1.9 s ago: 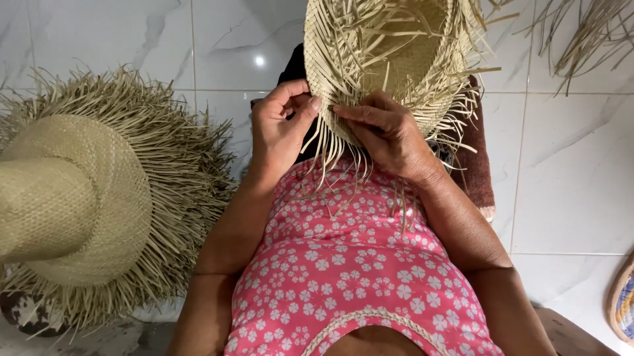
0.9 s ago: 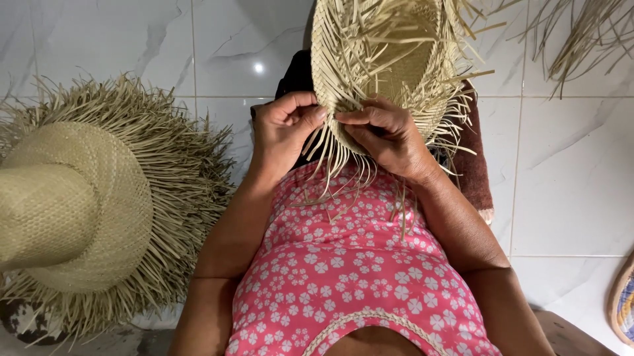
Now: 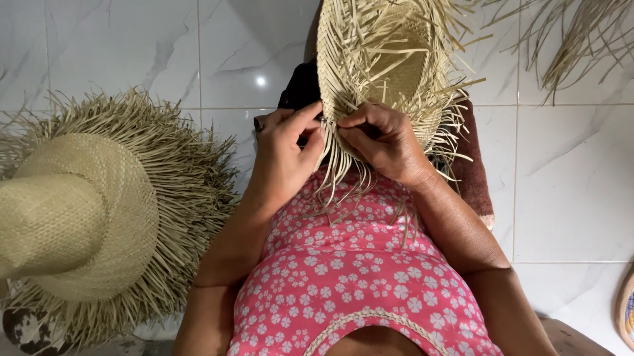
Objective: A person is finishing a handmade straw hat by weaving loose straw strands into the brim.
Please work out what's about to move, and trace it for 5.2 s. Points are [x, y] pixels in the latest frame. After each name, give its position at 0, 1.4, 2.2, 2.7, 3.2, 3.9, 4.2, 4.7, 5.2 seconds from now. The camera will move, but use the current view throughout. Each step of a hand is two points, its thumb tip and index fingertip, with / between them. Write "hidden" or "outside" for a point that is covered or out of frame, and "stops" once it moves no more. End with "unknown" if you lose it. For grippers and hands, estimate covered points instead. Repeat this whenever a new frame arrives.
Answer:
unfinished straw hat with loose strands: [388, 67] [389, 64] [384, 62] [384, 62] [383, 64] [385, 59] [373, 59] [369, 59] [375, 62]
left hand: [319, 133]/[322, 106] [257, 256]/[261, 262] [311, 143]/[316, 140] [316, 125]/[317, 119] [314, 123]/[316, 116] [318, 116]/[311, 97] [290, 106]/[295, 116] [305, 112]/[308, 109] [310, 119]/[306, 105]
right hand: [343, 135]/[339, 128] [341, 133]/[337, 127] [340, 132]/[337, 127] [339, 131]/[335, 126] [337, 133]/[335, 128] [342, 129]/[332, 117] [345, 134]/[323, 118] [385, 148]/[360, 129] [398, 131]/[381, 118]

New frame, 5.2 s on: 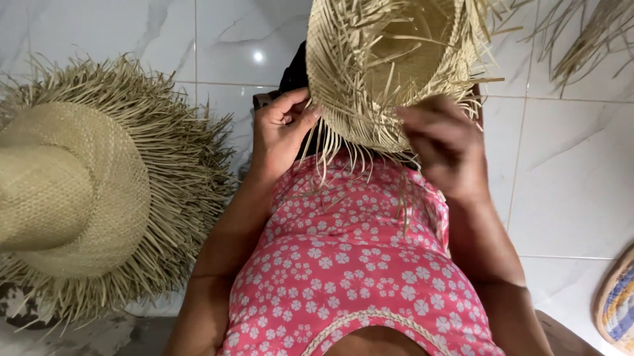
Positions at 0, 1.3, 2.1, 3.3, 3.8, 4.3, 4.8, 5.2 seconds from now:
unfinished straw hat with loose strands: [392, 53] [389, 50] [393, 56] [411, 61] [403, 63] stops
left hand: [319, 108]/[316, 93] [326, 101]/[326, 96] [325, 115]/[333, 95] [306, 103]/[320, 82] [336, 136]/[341, 134] [324, 112]/[323, 107] stops
right hand: [409, 129]/[395, 114] [350, 126]/[339, 114] [358, 129]/[346, 116] [356, 127]/[358, 120] [350, 130]/[352, 124] [343, 129]/[347, 123] stops

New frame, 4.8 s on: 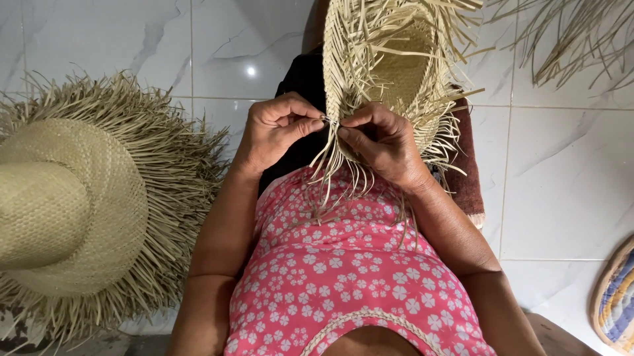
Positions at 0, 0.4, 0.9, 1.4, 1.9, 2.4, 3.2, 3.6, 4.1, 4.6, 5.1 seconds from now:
left hand: [319, 125]/[317, 117] [318, 122]/[316, 115] [327, 124]/[318, 107] [319, 114]/[318, 139] [331, 113]/[329, 117] [315, 107]/[319, 115] [324, 107]/[320, 103] [324, 111]/[323, 105] [322, 111]/[320, 104] [327, 119]/[321, 113] [322, 126]/[327, 112]
right hand: [338, 136]/[341, 128] [338, 136]/[340, 128] [336, 136]/[335, 127] [340, 131]/[336, 117] [358, 133]/[335, 113] [369, 138]/[342, 119] [386, 130]/[374, 114] [354, 134]/[342, 123] [355, 133]/[340, 122] [348, 138]/[337, 128] [347, 139]/[339, 128]

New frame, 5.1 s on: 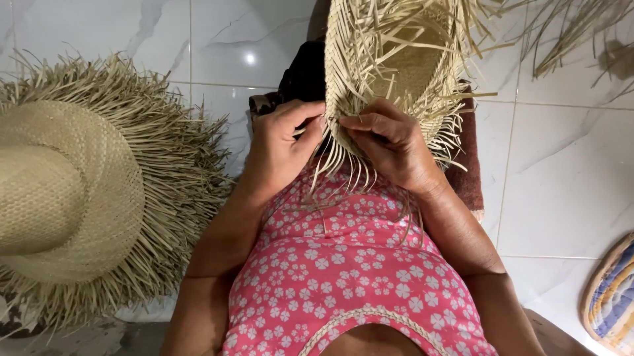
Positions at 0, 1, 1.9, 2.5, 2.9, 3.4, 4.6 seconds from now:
left hand: [325, 120]/[330, 106] [323, 113]/[326, 96] [328, 119]/[324, 75] [332, 127]/[337, 121] [324, 115]/[324, 107] [327, 117]/[324, 108] [338, 114]/[335, 117]
right hand: [350, 134]/[342, 122] [349, 129]/[340, 113] [349, 128]/[346, 121] [344, 126]/[348, 117] [344, 127]/[347, 119] [341, 129]/[343, 122] [342, 123]/[339, 111]

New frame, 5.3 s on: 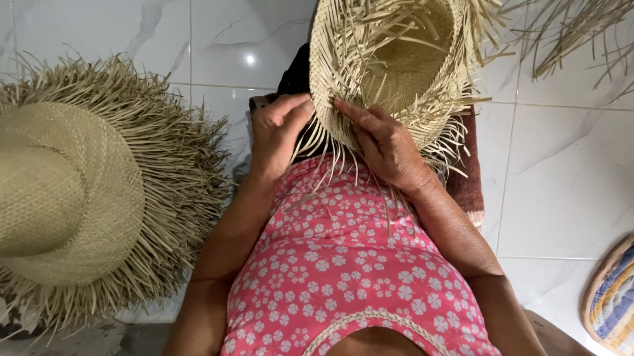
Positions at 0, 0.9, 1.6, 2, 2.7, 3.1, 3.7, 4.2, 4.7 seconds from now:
left hand: [312, 107]/[314, 100] [319, 98]/[318, 103] [322, 108]/[321, 98] [327, 107]/[327, 102] [321, 118]/[329, 108] [325, 119]/[330, 106] [317, 118]/[329, 111] [330, 124]/[328, 124] [322, 112]/[326, 111]
right hand: [360, 126]/[335, 99] [369, 129]/[357, 104] [351, 128]/[340, 115] [350, 128]/[338, 117] [346, 130]/[340, 122] [346, 132]/[342, 122] [346, 127]/[348, 120] [342, 131]/[344, 122] [346, 129]/[349, 119]

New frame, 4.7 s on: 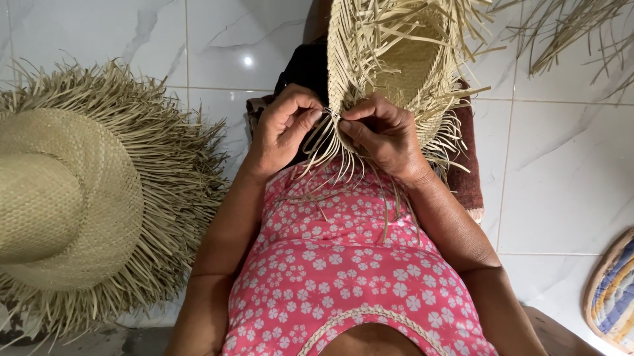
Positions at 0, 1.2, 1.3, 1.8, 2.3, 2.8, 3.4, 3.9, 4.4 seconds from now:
unfinished straw hat with loose strands: [395, 61] [389, 57] [389, 59] [386, 58] [380, 53] [377, 76] [369, 81] [391, 63] [387, 65]
left hand: [317, 112]/[321, 111] [334, 116]/[331, 121] [336, 112]/[331, 122] [318, 104]/[316, 104] [302, 90]/[305, 90] [285, 71]/[286, 65] [273, 111]/[273, 102] [248, 106]/[239, 91] [285, 135]/[246, 71]
right hand: [341, 128]/[344, 119] [339, 125]/[336, 112] [334, 125]/[333, 113] [349, 129]/[328, 107] [427, 125]/[410, 123] [367, 137]/[364, 134] [384, 129]/[373, 119] [488, 86]/[468, 76] [373, 152]/[357, 120]

